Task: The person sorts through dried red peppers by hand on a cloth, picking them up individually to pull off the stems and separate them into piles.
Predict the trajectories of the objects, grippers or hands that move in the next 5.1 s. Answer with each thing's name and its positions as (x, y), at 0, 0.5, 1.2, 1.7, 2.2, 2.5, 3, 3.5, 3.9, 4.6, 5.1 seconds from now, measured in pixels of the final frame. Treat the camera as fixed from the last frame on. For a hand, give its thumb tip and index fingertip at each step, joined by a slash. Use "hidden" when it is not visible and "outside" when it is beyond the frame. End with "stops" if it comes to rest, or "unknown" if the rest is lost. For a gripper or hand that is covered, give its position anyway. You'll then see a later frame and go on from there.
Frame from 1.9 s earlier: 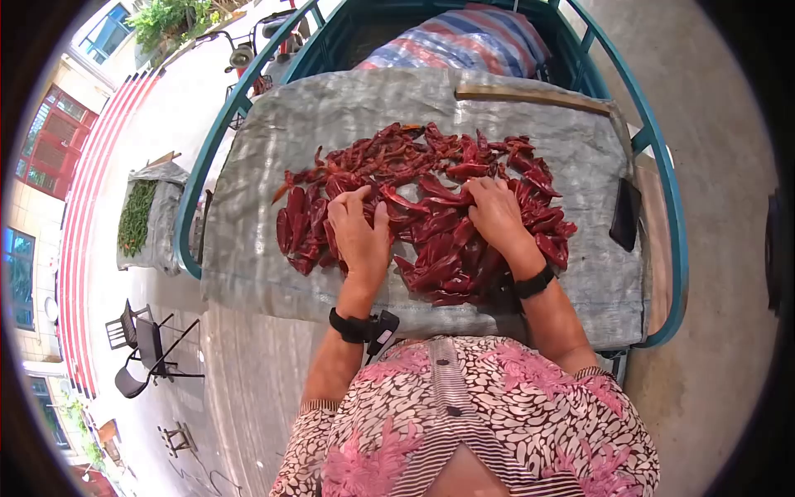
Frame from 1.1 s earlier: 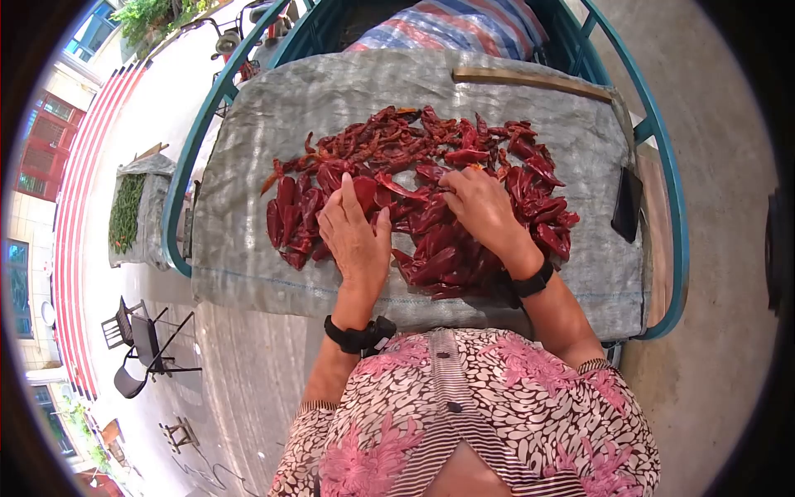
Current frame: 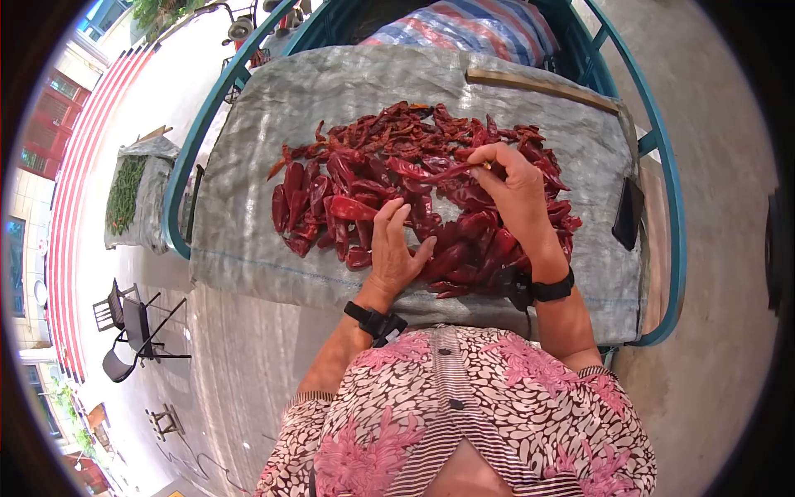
dark red flat dried pepper: hidden (417, 201) (428, 222) hidden hidden hidden hidden hidden hidden hidden hidden
dark red plump dried pepper: hidden hidden hidden (445, 249) (453, 238) (380, 183) hidden hidden hidden hidden hidden
long glossy dried red pepper: hidden hidden hidden hidden hidden hidden hidden hidden (459, 223) (456, 230) (422, 211)
left hand: (431, 234)/(407, 203) (399, 209)/(388, 189) (400, 223)/(405, 219) (442, 261)/(440, 224) (451, 247)/(441, 212) (382, 189)/(370, 158) (399, 196)/(412, 177) (406, 199)/(414, 176) (441, 238)/(449, 217) (438, 220)/(441, 187) (420, 191)/(420, 172)
right hand: (476, 173)/(474, 158) (450, 198)/(448, 184) (472, 208)/(472, 190) (453, 253)/(443, 233) (468, 223)/(464, 209) (432, 220)/(440, 210) (432, 210)/(440, 197) (476, 199)/(476, 184) (476, 228)/(472, 207) (474, 216)/(481, 203) (467, 255)/(464, 233)

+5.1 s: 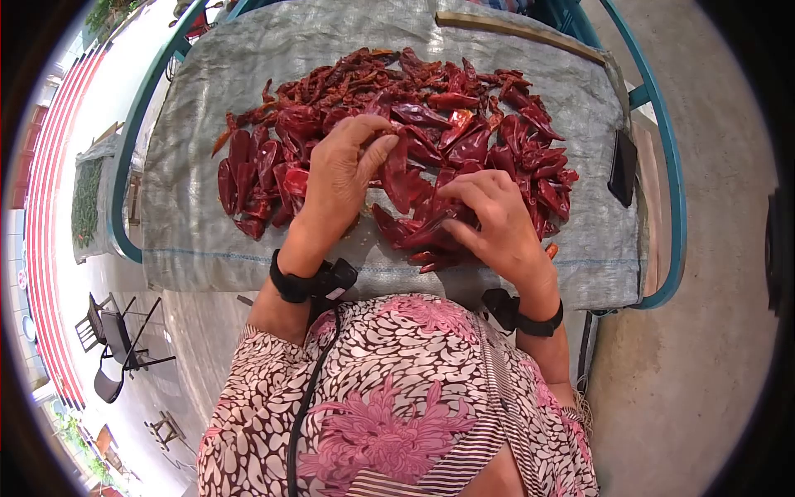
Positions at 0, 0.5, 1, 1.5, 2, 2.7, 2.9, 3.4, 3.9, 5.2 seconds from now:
dark red dried pepper: (435, 224) (439, 208) (354, 175) hidden hidden hidden hidden hidden hidden hidden
wide dried red pepper: hidden hidden hidden (383, 223) (404, 187) (431, 214) (388, 181) hidden hidden hidden
glossy dried red pepper: hidden hidden hidden hidden hidden hidden hidden (412, 200) (415, 189) (431, 203)
left hand: (390, 144)/(390, 120) (426, 230)/(434, 192) (359, 192)/(356, 152) (365, 213)/(392, 190) (394, 218)/(396, 178) (420, 236)/(431, 204) (382, 200)/(373, 171) (393, 210)/(395, 191) (417, 205)/(416, 165) (409, 194)/(406, 168)
right hand: (455, 219)/(450, 193) (446, 223)/(443, 192) (408, 245)/(400, 224) (398, 236)/(395, 225) (437, 189)/(437, 176) (448, 221)/(446, 200) (465, 199)/(462, 178) (452, 188)/(441, 174) (444, 198)/(429, 182) (491, 189)/(502, 160)

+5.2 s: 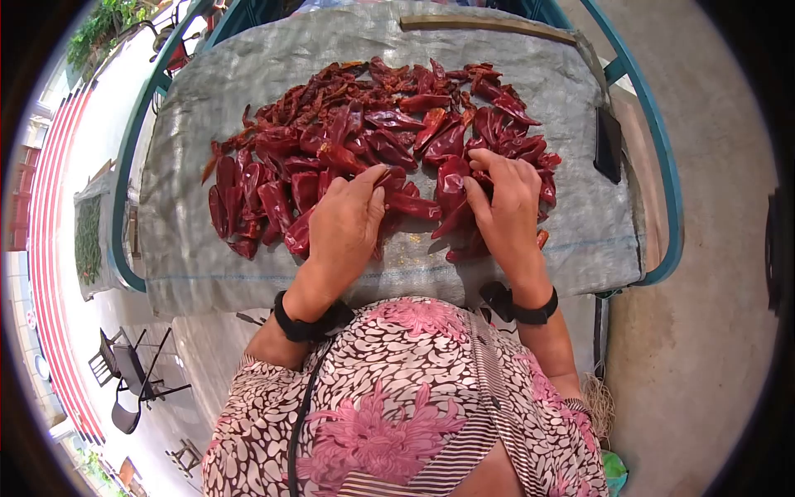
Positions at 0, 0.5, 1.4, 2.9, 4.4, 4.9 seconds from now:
left hand: (385, 198)/(380, 173) (412, 206)/(404, 168) (423, 157)/(437, 140) (410, 158)/(424, 141) (433, 155)/(427, 154) (419, 115)/(420, 110)
right hand: (466, 182)/(472, 152) (446, 180)/(439, 152) (448, 200)/(448, 191) (438, 201)/(437, 190) (437, 205)/(444, 186) (435, 215)/(434, 206)

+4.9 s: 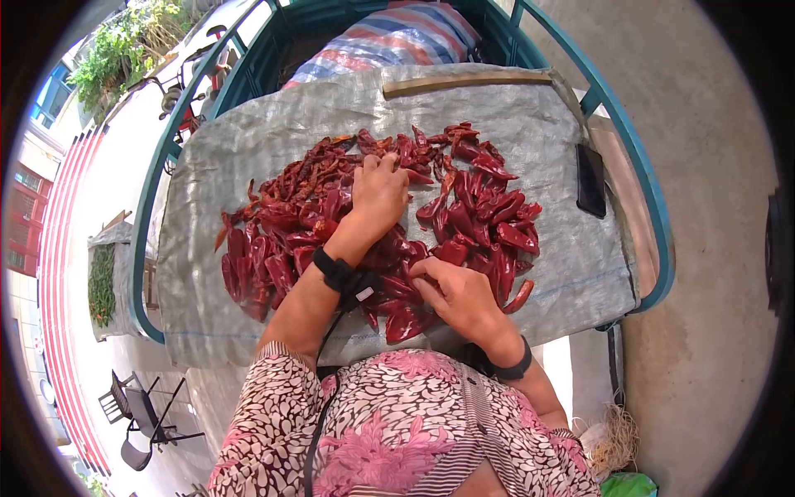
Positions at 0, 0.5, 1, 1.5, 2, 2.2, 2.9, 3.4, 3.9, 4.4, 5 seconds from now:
smooth maroon dried pepper: hidden hidden hidden hidden hidden hidden (457, 307) (486, 269) (418, 230) hidden hidden
large crimson dried pepper: (407, 322) (407, 322) (407, 322) (407, 322) (407, 322) (407, 322) (407, 322) (407, 322) (407, 322) (457, 274) (446, 261)
left hand: (403, 185)/(403, 180) (405, 235)/(396, 230) (430, 213)/(425, 202) (410, 212)/(421, 205) (459, 263)/(452, 236) (448, 244)/(444, 219) (383, 224)/(370, 206) (475, 284)/(479, 253) (407, 259)/(412, 220) (453, 287)/(465, 253) (440, 280)/(426, 249)
right hand: (418, 281)/(416, 272) (431, 261)/(441, 227) (443, 262)/(449, 235) (487, 244)/(501, 219) (499, 285)/(509, 265) (499, 289)/(507, 268) (474, 304)/(463, 291) (503, 272)/(497, 260) (473, 297)/(462, 276) (484, 268)/(479, 255) (484, 254)/(476, 248)

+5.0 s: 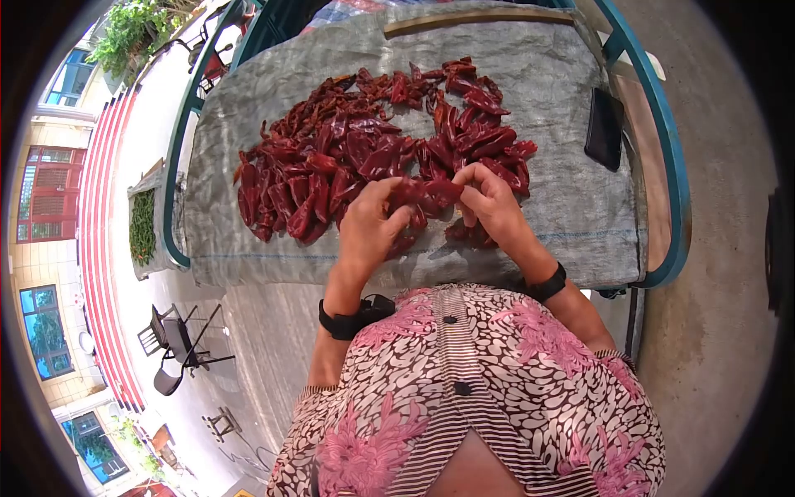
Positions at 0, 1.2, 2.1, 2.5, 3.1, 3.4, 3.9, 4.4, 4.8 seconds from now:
large crimson dried pepper: (425, 194) (362, 199) hidden hidden hidden hidden hidden hidden hidden
small wrinkled dried red pepper: hidden (431, 207) (412, 220) (405, 198) hidden hidden hidden hidden hidden
left hand: (407, 211)/(397, 180) (409, 197)/(411, 184) (410, 235)/(405, 212) (420, 218)/(393, 182) (438, 225)/(412, 187) (431, 216)/(405, 184) (420, 211)/(395, 182) (412, 218)/(407, 187) (415, 218)/(414, 195)
right hand: (457, 189)/(451, 182) (448, 203)/(440, 193) (421, 227)/(418, 220) (435, 165)/(437, 148) (419, 206)/(422, 190) (442, 182)/(446, 174) (445, 174)/(445, 157) (442, 204)/(432, 187) (443, 200)/(437, 184)

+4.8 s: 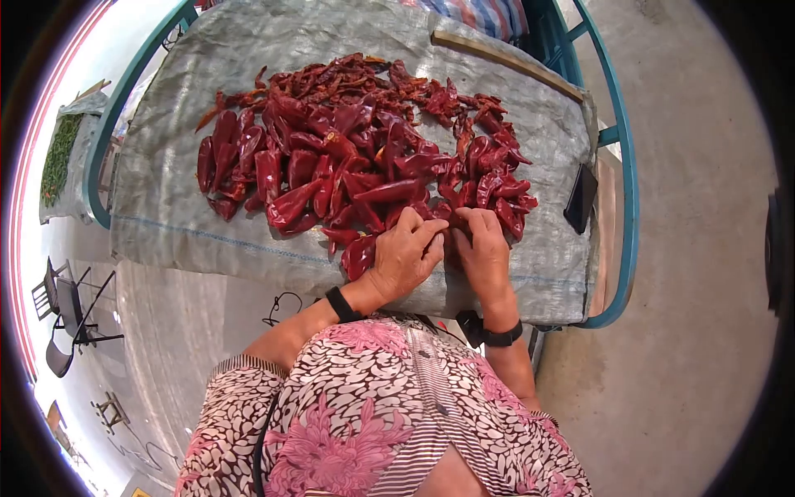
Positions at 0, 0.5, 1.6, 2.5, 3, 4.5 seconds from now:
small wrinkled dried red pepper: (447, 231) (452, 248) (453, 227) hidden hidden hidden
large glossy dried red pepper: hidden hidden hidden (477, 151) (485, 182) (437, 260)
left hand: (434, 239)/(445, 217) (431, 244)/(458, 217) (449, 242)/(446, 200) (445, 237)/(453, 217) (449, 246)/(439, 203) (439, 244)/(447, 228)
right hand: (462, 228)/(463, 212) (461, 251)/(461, 238) (474, 231)/(477, 211) (472, 156)/(484, 131) (496, 184)/(497, 167) (456, 220)/(452, 204)

